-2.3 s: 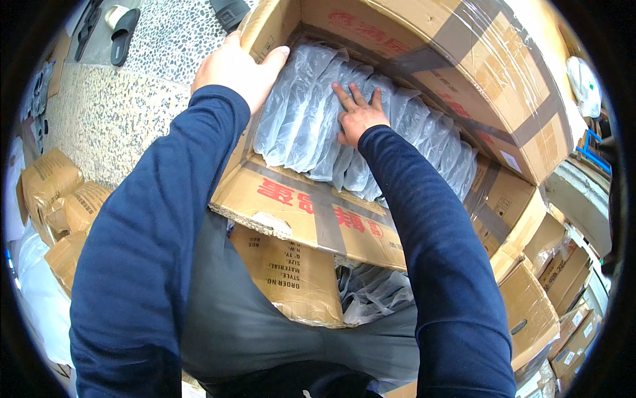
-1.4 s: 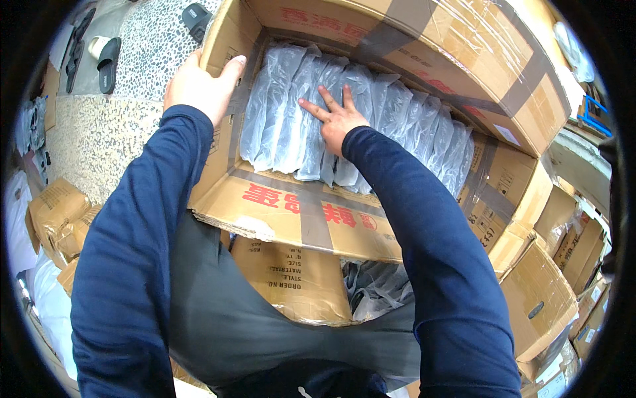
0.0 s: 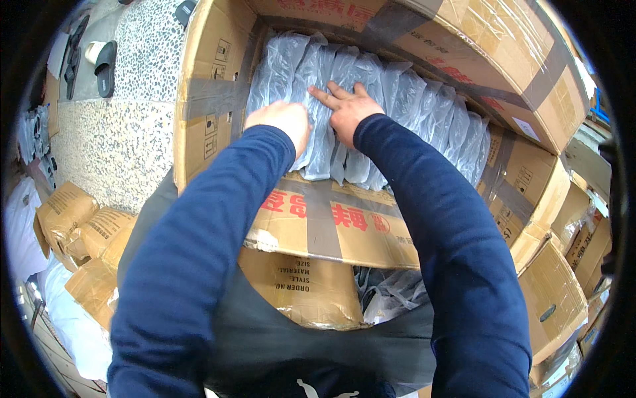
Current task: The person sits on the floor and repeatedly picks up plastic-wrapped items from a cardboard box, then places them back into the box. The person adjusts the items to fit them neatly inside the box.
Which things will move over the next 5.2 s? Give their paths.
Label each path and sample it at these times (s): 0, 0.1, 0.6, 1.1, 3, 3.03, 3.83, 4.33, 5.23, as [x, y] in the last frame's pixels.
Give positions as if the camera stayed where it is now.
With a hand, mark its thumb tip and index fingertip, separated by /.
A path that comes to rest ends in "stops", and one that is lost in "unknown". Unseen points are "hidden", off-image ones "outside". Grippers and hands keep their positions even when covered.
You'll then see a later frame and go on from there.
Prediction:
white paper sheet: hidden hidden hidden hidden [530, 382] [531, 389] [379, 119] [363, 104] [402, 131]
plastic-wrapped pair of slippers: hidden hidden hidden hidden outside outside [454, 354] [451, 329] [425, 343]
left hand: [310, 125]/[293, 112] [301, 129]/[277, 123] [294, 128]/[271, 112] [292, 125]/[273, 114] [312, 182]/[314, 158] [325, 191]/[330, 171] [263, 70]/[266, 66] [274, 91]/[261, 53] [437, 322]/[459, 302]
right hand: [342, 127]/[340, 126] [342, 127]/[341, 126] [350, 132]/[345, 129] [347, 133]/[345, 132] outside outside [475, 331]/[480, 327] [443, 327]/[457, 321] [402, 328]/[391, 318]

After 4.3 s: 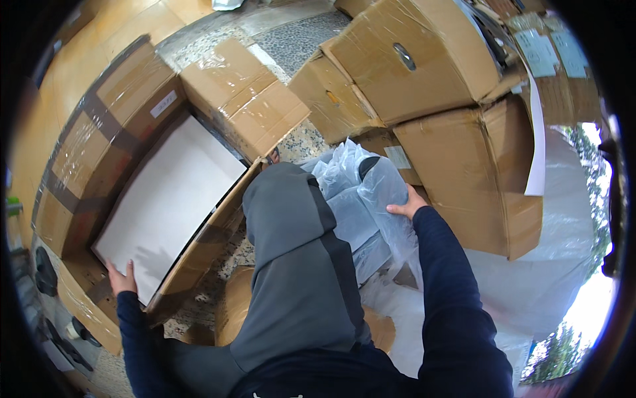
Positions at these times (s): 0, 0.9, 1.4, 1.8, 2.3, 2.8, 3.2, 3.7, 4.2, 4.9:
plastic-wrapped pair of slippers: [388, 204] [379, 242] [400, 233] [190, 217] [113, 259] [116, 265] [125, 264] [112, 267] stops
plastic-wrapped pair of slippers: hidden hidden hidden hidden hidden hidden [384, 227] [399, 214] [353, 199] [188, 199]
left hand: [125, 262]/[106, 257] [357, 223]/[346, 189] [369, 213]/[359, 195] [245, 204]/[202, 154] [128, 271]/[121, 271] [133, 264]/[127, 245] [107, 251]/[90, 233] [160, 272]/[149, 254] [174, 305]/[165, 290] [185, 252]/[150, 187]
right hand: [388, 210]/[403, 186] [382, 250]/[376, 253] [419, 239]/[413, 231] [310, 218]/[274, 190] [139, 267]/[144, 252] [161, 278]/[149, 262] [403, 218]/[411, 221] [402, 213]/[404, 211] [368, 204]/[378, 181] [364, 181]/[371, 161]

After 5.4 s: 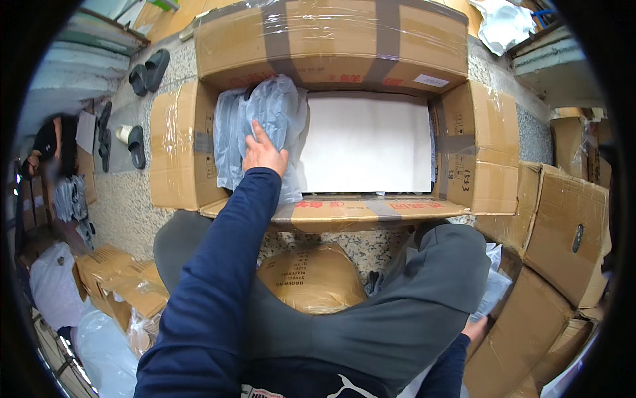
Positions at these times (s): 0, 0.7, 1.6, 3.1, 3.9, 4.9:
plastic-wrapped pair of slippers: [276, 129] [260, 133] stops
plastic-wrapped pair of slippers: [491, 292] [307, 119] [292, 133] [305, 140] [305, 140] [309, 136]
plastic-wrapped pair of slippers: hidden hidden hidden [555, 312] [402, 151] [356, 144]
left hand: [284, 151]/[251, 123] [291, 158]/[275, 142] [285, 173]/[276, 129] [502, 257]/[479, 274] [365, 139]/[368, 136] [311, 147]/[311, 125]
right hand: [471, 307]/[481, 311] [309, 122]/[313, 122] [452, 146]/[455, 124] [532, 334]/[549, 319] [406, 141]/[417, 142] [343, 133]/[355, 122]

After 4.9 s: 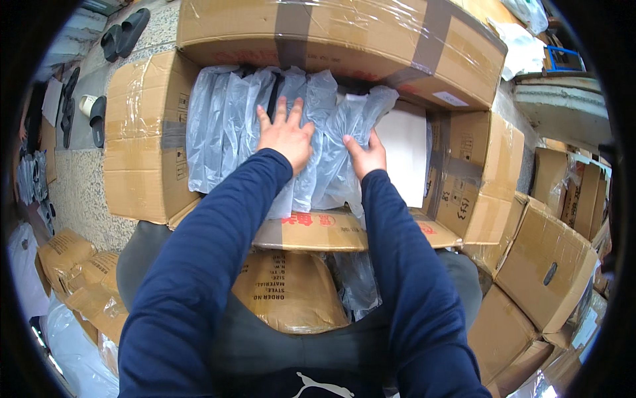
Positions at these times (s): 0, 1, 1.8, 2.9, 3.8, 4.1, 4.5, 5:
plastic-wrapped pair of slippers: [303, 134] [276, 126] [280, 133] [278, 117] stops
plastic-wrapped pair of slippers: [353, 149] [325, 130] [318, 142] [309, 131] stops
plastic-wrapped dark slipper: hidden hidden hidden [357, 279] [480, 291] [445, 269] [383, 267] [397, 283]
plastic-wrapped dark slipper: hidden hidden hidden hidden [484, 364] [469, 328] [493, 325] [418, 276]
left hand: [303, 147]/[306, 120] [282, 135]/[282, 103] [299, 180]/[319, 139] [214, 237]/[211, 209] [485, 329]/[487, 292] [438, 320]/[448, 268] [374, 315]/[378, 268] [395, 308]/[402, 263]
right hand: [342, 136]/[354, 124] [302, 135]/[347, 109] [336, 106]/[342, 102] [343, 290]/[356, 279] outside/[484, 349] [452, 369]/[485, 336] [487, 386]/[508, 347] [419, 343]/[425, 291]

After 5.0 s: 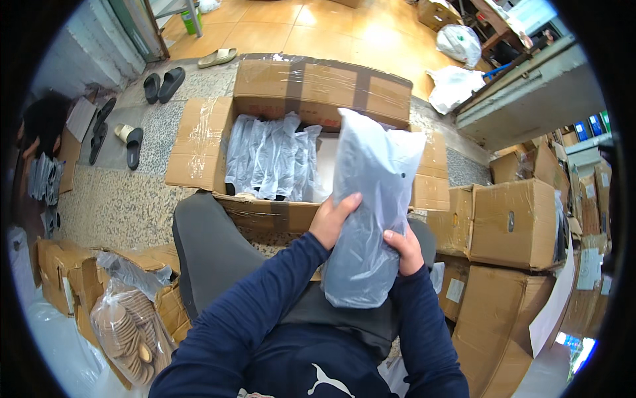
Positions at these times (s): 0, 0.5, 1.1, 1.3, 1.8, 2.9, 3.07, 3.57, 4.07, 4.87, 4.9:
plastic-wrapped dark slipper: [363, 214] [357, 170] [318, 157] stops
plastic-wrapped dark slipper: [374, 204] [362, 168] [327, 161] stops
plastic-wrapped dark slipper: hidden hidden hidden [367, 302] [334, 312] [350, 308] [387, 310] [494, 344] [362, 292] [372, 248] [373, 247]
plastic-wrapped dark slipper: hidden hidden hidden [370, 277] [370, 277] [365, 292] [399, 297] [588, 283] [478, 220] [516, 230] [515, 226]
left hand: [354, 193]/[360, 194] [305, 176]/[310, 162] [309, 191]/[322, 170] [306, 181]/[315, 165] [180, 183]/[189, 163] [196, 204]/[196, 189] [269, 207]/[274, 193] [480, 347]/[510, 301] [360, 302]/[372, 261] [350, 227]/[374, 232] [349, 226]/[376, 229]
right hand: [387, 236]/[382, 213] [355, 156]/[361, 157] [458, 202]/[457, 194] [389, 303]/[393, 307] [329, 325]/[350, 304] [347, 332]/[359, 315] [382, 341]/[399, 320] [512, 364]/[529, 324] [474, 279]/[480, 271] [509, 272]/[524, 258] [509, 273]/[525, 256]

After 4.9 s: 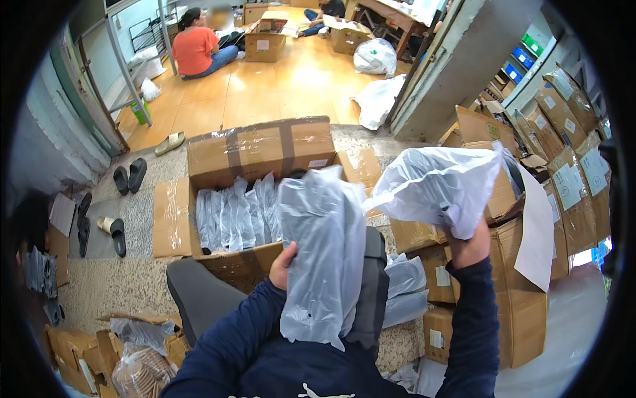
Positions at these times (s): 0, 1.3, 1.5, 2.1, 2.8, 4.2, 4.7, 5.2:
plastic-wrapped dark slipper: [269, 207] [269, 207] [269, 207] [269, 207] [270, 207] [282, 206] stops
plastic-wrapped dark slipper: [320, 254] [362, 245] [332, 257] [335, 256] [299, 207] [320, 203] stops
plastic-wrapped dark slipper: [442, 187] [361, 249] [341, 259] [350, 244] [311, 196] [327, 203] stops
plastic-wrapped pair of slippers: [404, 304] [404, 304] [404, 304] hidden hidden [398, 305] [411, 290] [402, 276]
left hand: [292, 243]/[318, 240] [324, 235]/[328, 225] [299, 251]/[309, 240] [335, 254]/[310, 225] [283, 227]/[279, 212] [265, 255]/[268, 243] [267, 257]/[269, 245] [350, 230]/[352, 220]
right hand: [447, 226]/[455, 205] [378, 317]/[400, 284] [339, 320]/[378, 282] [357, 265]/[342, 251] [296, 213]/[320, 187] [393, 312]/[390, 322] [412, 311]/[406, 309] [403, 294]/[397, 294]

